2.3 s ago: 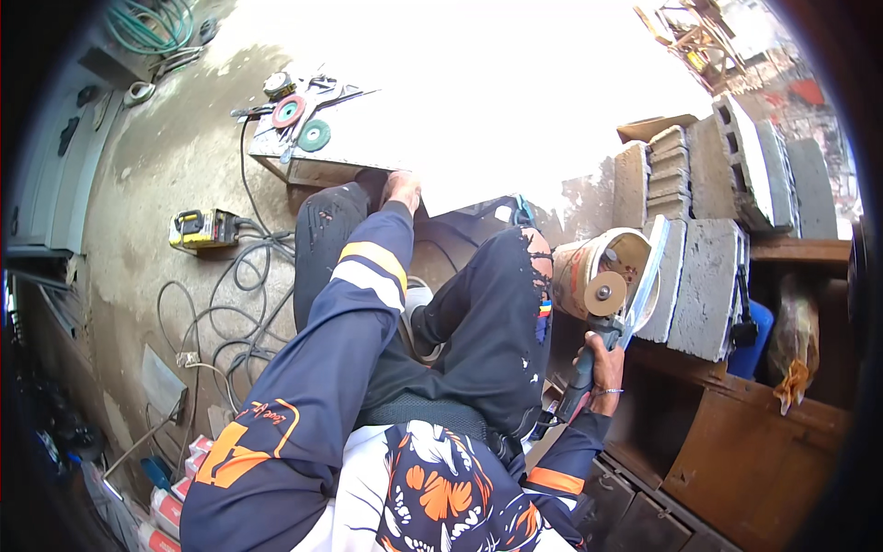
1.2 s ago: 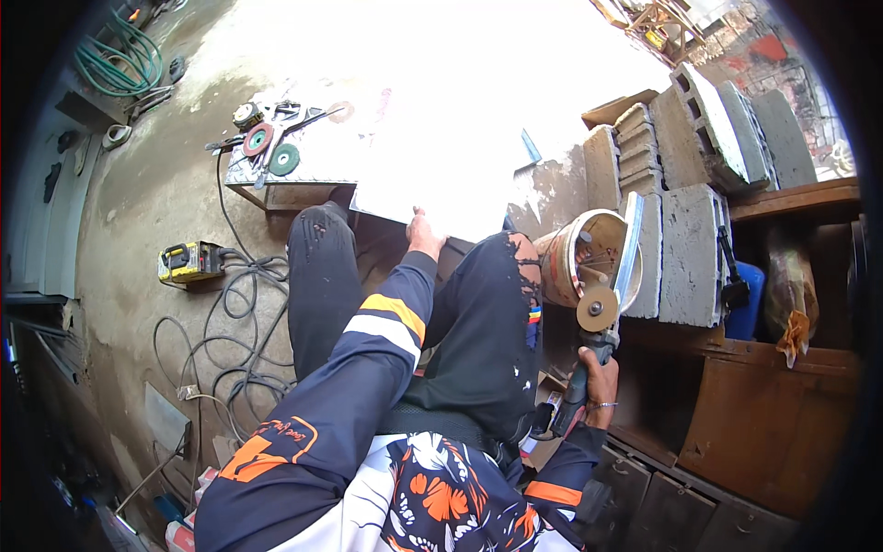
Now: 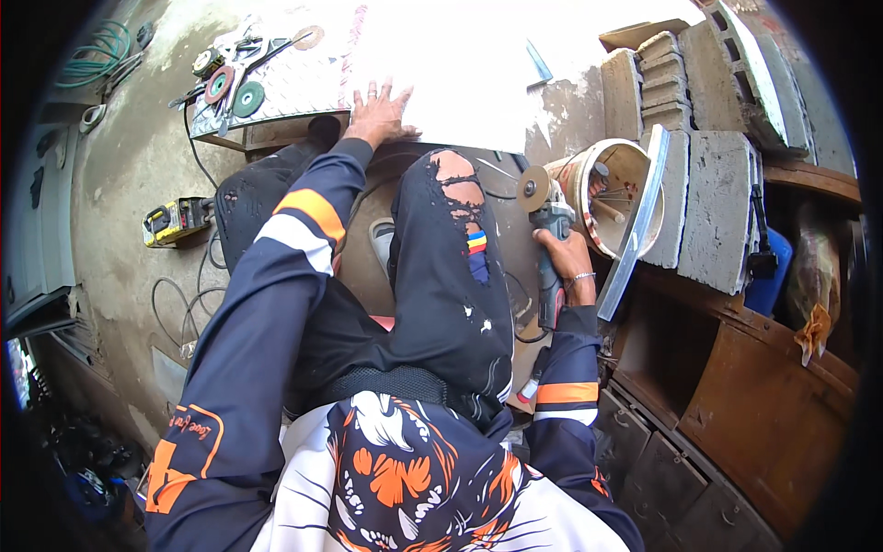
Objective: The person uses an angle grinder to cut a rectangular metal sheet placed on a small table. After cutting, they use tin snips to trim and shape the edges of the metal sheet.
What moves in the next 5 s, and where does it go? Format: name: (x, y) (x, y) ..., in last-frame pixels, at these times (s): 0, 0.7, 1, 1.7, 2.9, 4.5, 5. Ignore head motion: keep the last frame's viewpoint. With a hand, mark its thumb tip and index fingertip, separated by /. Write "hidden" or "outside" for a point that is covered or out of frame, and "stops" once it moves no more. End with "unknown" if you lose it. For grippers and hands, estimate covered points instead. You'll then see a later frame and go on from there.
left hand: (416, 133)/(410, 86) (435, 127)/(435, 75) (437, 125)/(449, 81) (431, 139)/(449, 118) (442, 141)/(448, 133) (445, 139)/(446, 139) (449, 140)/(447, 141)
right hand: (540, 235)/(546, 244) (537, 211)/(545, 222) (532, 205)/(546, 219) (527, 200)/(544, 215) (529, 202)/(550, 216) (536, 202)/(555, 214) (539, 200)/(558, 211)

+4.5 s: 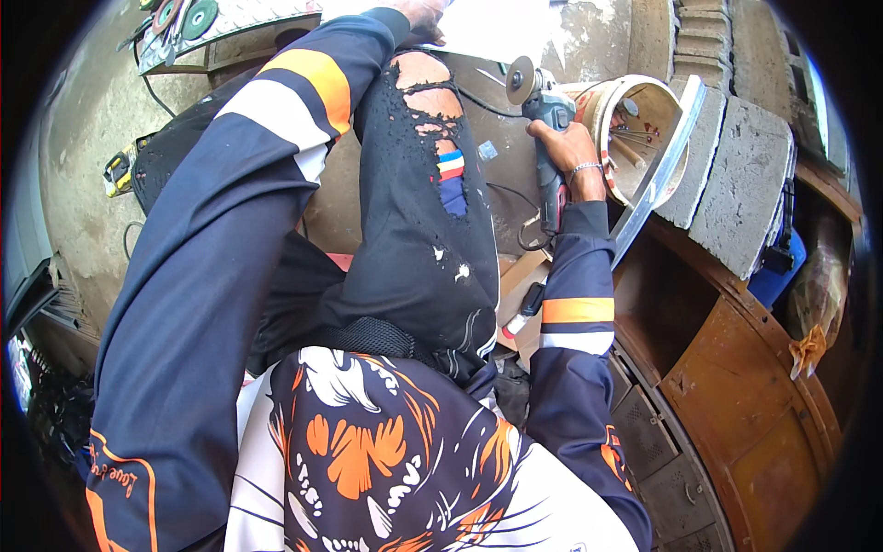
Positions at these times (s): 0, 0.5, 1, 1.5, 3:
left hand: (429, 48)/(429, 47) (433, 49)/(431, 49) (434, 48)/(433, 48) (437, 50)/(437, 49) (461, 37)/(475, 8)

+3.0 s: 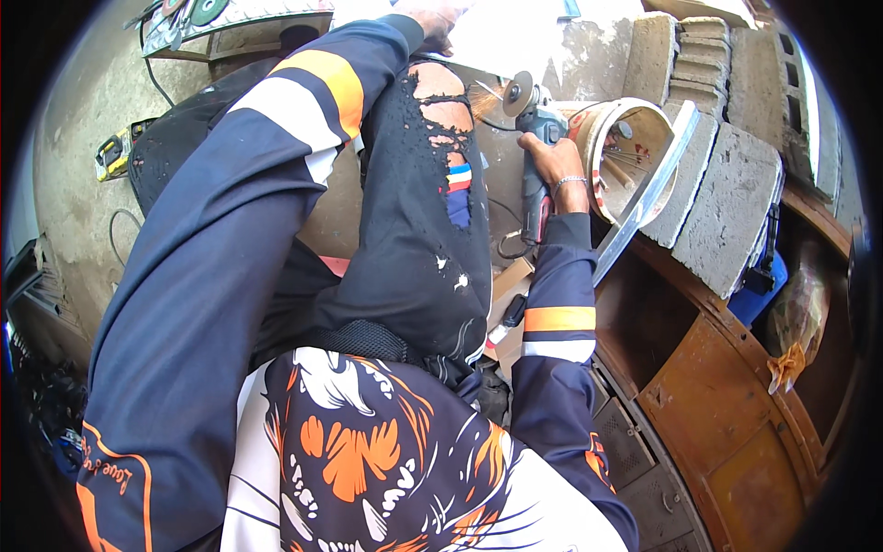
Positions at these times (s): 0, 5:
left hand: (447, 46)/(464, 18) (465, 48)/(492, 0)
right hand: (525, 139)/(548, 157) (549, 132)/(567, 150)

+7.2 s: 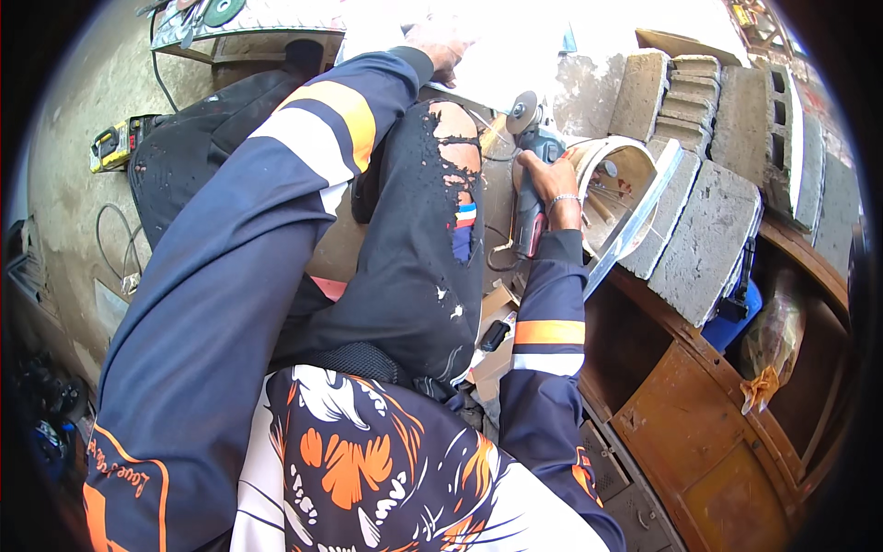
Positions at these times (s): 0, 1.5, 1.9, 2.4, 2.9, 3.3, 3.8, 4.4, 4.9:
right hand: (524, 158)/(545, 175) (524, 155)/(547, 171) (528, 159)/(543, 172) (543, 186)/(545, 196) (538, 194)/(538, 203) (544, 205)/(546, 206) (545, 209)/(542, 217) (537, 209)/(537, 213) (508, 204)/(512, 205)

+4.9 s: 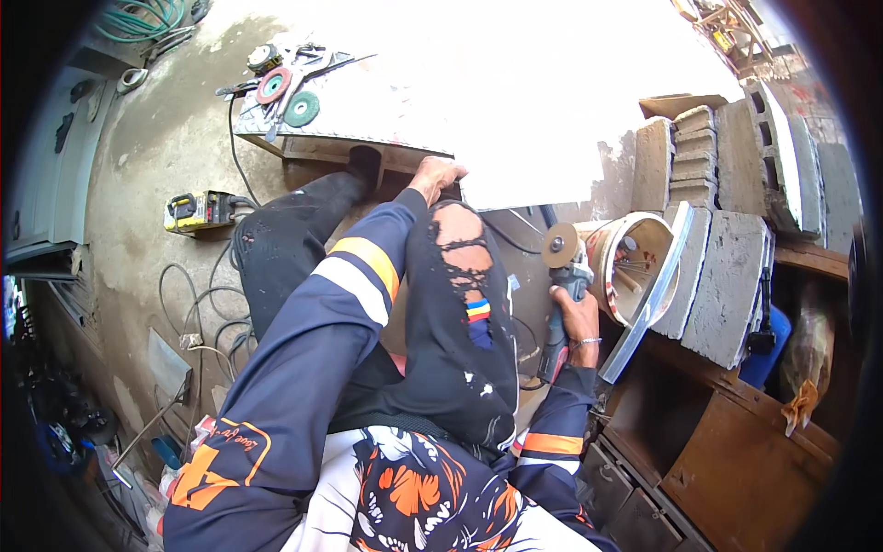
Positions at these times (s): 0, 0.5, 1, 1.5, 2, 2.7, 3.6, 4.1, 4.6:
left hand: (464, 170)/(456, 173) (466, 164)/(448, 136) (458, 162)/(451, 110) (440, 150)/(441, 122) (424, 139)/(422, 137) (425, 144)/(422, 140) (419, 143)/(417, 139) (426, 147)/(424, 143) (427, 145)/(422, 139)
right hand: (557, 291)/(560, 293) (541, 276)/(551, 278) (539, 268)/(553, 270) (534, 259)/(550, 263) (528, 258)/(551, 261) (523, 261)/(548, 262) (515, 254)/(542, 258) (517, 258)/(542, 262) (511, 246)/(537, 254)

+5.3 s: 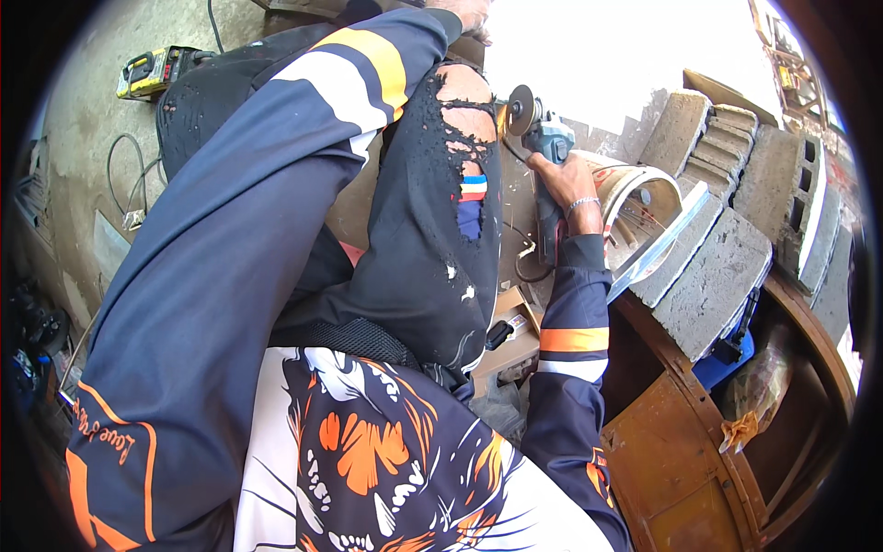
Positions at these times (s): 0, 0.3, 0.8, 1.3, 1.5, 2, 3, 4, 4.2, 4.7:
right hand: (533, 159)/(556, 176) (529, 158)/(554, 173) (530, 157)/(553, 172) (527, 158)/(553, 171) (525, 161)/(549, 174) (524, 156)/(549, 170) (522, 152)/(549, 168) (522, 143)/(549, 161) stops

